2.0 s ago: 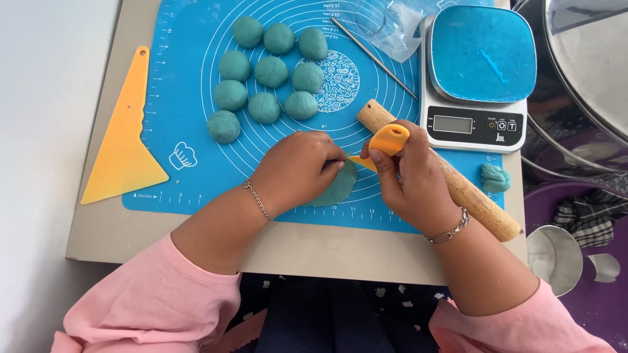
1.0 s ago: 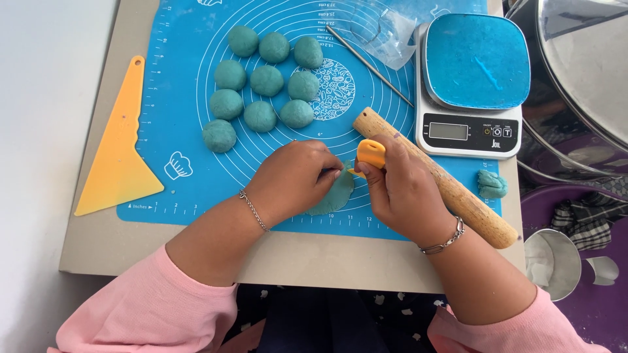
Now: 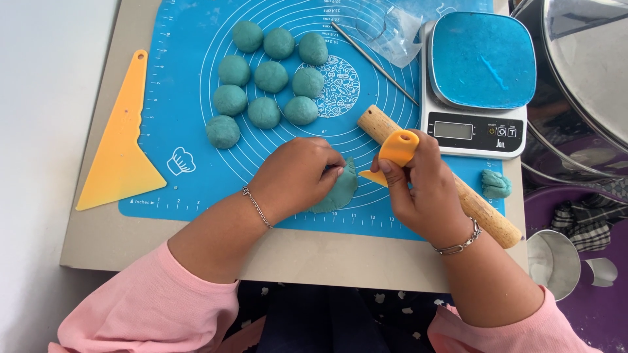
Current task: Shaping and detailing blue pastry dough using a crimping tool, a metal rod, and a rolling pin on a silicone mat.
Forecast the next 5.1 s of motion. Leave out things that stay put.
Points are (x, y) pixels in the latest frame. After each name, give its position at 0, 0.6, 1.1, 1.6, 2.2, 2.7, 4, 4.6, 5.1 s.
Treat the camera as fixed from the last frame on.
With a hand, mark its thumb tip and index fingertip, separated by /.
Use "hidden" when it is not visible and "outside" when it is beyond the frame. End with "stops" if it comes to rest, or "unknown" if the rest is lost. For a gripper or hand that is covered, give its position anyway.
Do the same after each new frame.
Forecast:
small yellow spatula: (392, 159) (384, 163) (381, 167) (385, 170) (390, 171) (388, 173) (383, 181) (383, 185) (369, 195)
right hand: (385, 162)/(396, 138) (379, 168)/(389, 144) (373, 170)/(382, 148) (372, 173)/(385, 149) (380, 175)/(392, 149) (380, 181)/(388, 158) (372, 187)/(383, 163) (369, 193)/(383, 166) (354, 201)/(363, 177)

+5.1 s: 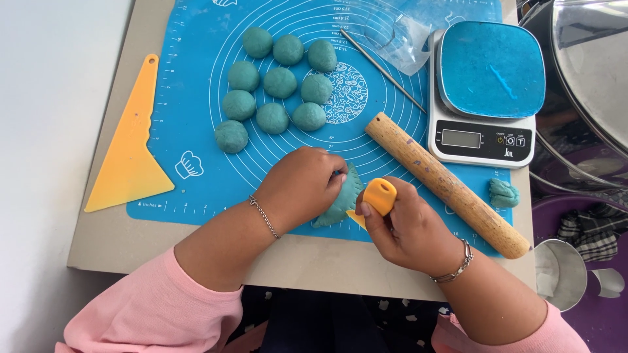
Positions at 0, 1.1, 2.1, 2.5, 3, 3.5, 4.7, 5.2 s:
small yellow spatula: (375, 202) (380, 207) (366, 215) (364, 217) (405, 179) (390, 201) (374, 171) (374, 171)
crimped blue dough dumpling: (344, 198) (343, 201) (342, 200) (342, 199) (349, 195) (351, 198) (346, 248) (342, 255)
left hand: (339, 174)/(343, 175) (329, 210)/(348, 164) (329, 215)/(349, 166) (330, 213)/(348, 167) (346, 195)/(333, 177) (349, 207)/(346, 175) (331, 251)/(329, 231) (334, 259)/(329, 240)
right hand: (361, 208)/(370, 184) (364, 215)/(373, 189) (353, 223)/(358, 196) (348, 227)/(355, 202) (404, 181)/(413, 150) (403, 186)/(398, 150) (355, 263)/(359, 247) (357, 262)/(361, 250)

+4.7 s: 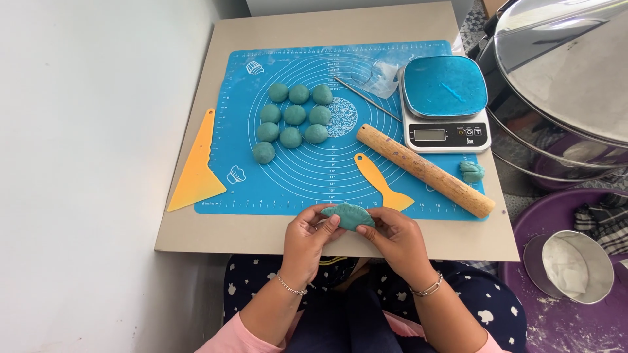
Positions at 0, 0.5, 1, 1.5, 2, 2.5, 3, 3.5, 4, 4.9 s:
crimped blue dough dumpling: (348, 216) (347, 221) (344, 221) (333, 211) (339, 218) (339, 216) (296, 206) (247, 199) (244, 195) (245, 200)
left hand: (337, 215)/(336, 206) (340, 222)/(336, 213) (345, 230)/(334, 210) (325, 197)/(324, 188) (333, 203)/(331, 193) (332, 203)/(330, 191) (284, 201)/(277, 181) (236, 189)/(224, 170) (232, 197)/(229, 187) (202, 195)/(195, 183)
right hand: (357, 227)/(359, 216) (358, 226)/(361, 218) (357, 226)/(360, 219) (346, 178)/(342, 180) (339, 197)/(341, 202) (351, 179)/(350, 186) (371, 164)/(365, 170) (367, 168)/(362, 173) (368, 167)/(364, 173) (371, 165)/(373, 168)

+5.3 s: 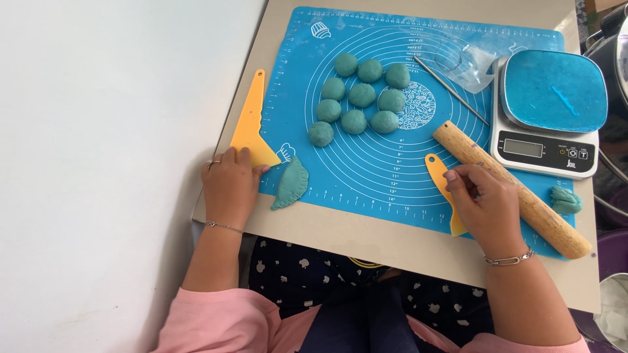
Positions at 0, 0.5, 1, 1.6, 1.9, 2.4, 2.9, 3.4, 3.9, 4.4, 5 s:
crimped blue dough dumpling: (291, 184) (291, 184) (304, 186) (382, 215) (385, 216) (383, 228) (382, 233) (381, 233) (377, 234) (284, 197) (289, 179)
large yellow triangular scraper: (250, 132) (263, 129) (261, 134) stops
left hand: (266, 167)/(244, 163) (273, 171)/(269, 163) (306, 192)/(292, 177) (384, 225)/(368, 207) (380, 222)/(371, 207) (388, 232)/(385, 218) (382, 239)/(383, 226) (382, 244)/(380, 225) (377, 244)/(374, 229) (283, 200)/(279, 193) (278, 179)/(275, 163)
right hand: (448, 176)/(448, 177) (450, 171)/(450, 177) (445, 173)/(442, 176) (379, 239)/(386, 207) (385, 235)/(391, 214) (392, 229)/(393, 219) (388, 237)/(390, 227) (386, 241)/(388, 225) (385, 240)/(385, 226) (301, 200)/(300, 176) (311, 194)/(310, 173)

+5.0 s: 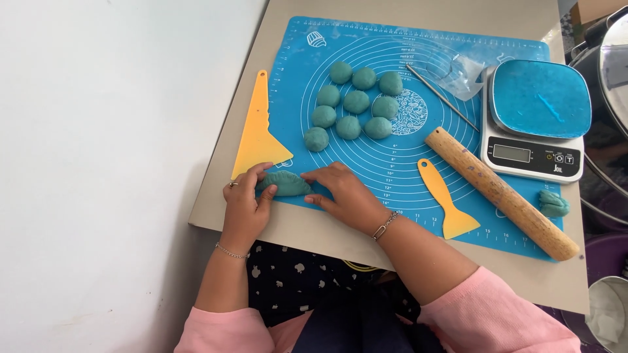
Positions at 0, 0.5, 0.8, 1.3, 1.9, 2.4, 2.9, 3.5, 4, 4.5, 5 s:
crimped blue dough dumpling: (285, 183) (299, 192) (334, 172) outside (610, 99) (589, 105) (578, 105) (571, 107) (584, 98) (622, 97) (552, 59)
thin metal rod: (443, 98) (443, 98) (443, 98) (443, 98) (443, 98) (443, 98) (443, 98) (443, 98) (452, 118) (454, 70) (421, 178)
left hand: (274, 184)/(270, 167) (291, 190)/(295, 174) (320, 170)/(322, 155) (544, 121)/(553, 95) (521, 122)/(535, 102) (519, 118)/(533, 100) (514, 123)/(529, 100) (517, 92)/(524, 83) (443, 113)/(448, 115) (441, 74)/(455, 75) (419, 208)/(434, 200)
right hand: (306, 198)/(305, 178) (308, 196)/(309, 186) (338, 173)/(338, 166) (587, 108)/(585, 105) (567, 122)/(568, 114) (558, 120)/(562, 113) (556, 121)/(558, 115) (547, 117)/(545, 118) (560, 110)/(553, 112) (584, 107)/(576, 107) (538, 69)/(533, 77)

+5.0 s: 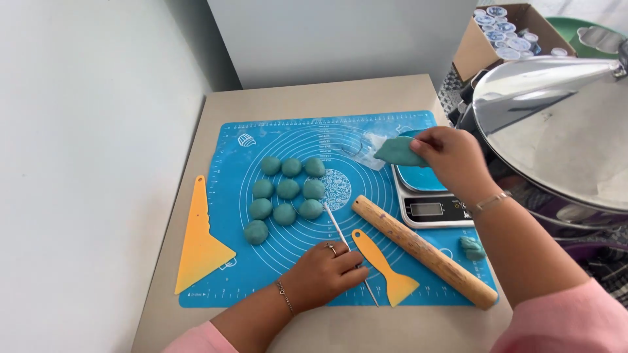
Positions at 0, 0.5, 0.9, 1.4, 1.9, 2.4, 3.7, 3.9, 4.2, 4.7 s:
crimped blue dough dumpling: (399, 152) (346, 137) (346, 144) (339, 146) stops
thin metal rod: (350, 253) (341, 259) (342, 261) (339, 260) (339, 259) (338, 257) (335, 254) (333, 256) (334, 255) (338, 259)
left hand: (359, 280)/(367, 271) (353, 292)/(357, 285) (350, 288)/(357, 282) (343, 288)/(351, 280) (342, 282)/(350, 276) (339, 285)/(349, 276) (340, 278)/(347, 274) (341, 272)/(347, 270) (346, 274)/(349, 270) (348, 273)/(352, 265)
right hand: (414, 143)/(415, 148) (356, 129)/(359, 131) (358, 136)/(360, 136) (380, 162)/(379, 161) (390, 151)/(380, 148) (360, 137)/(365, 133) (356, 145)/(362, 131) (377, 209)/(377, 202) (366, 268)/(372, 257) (362, 251)/(366, 240)

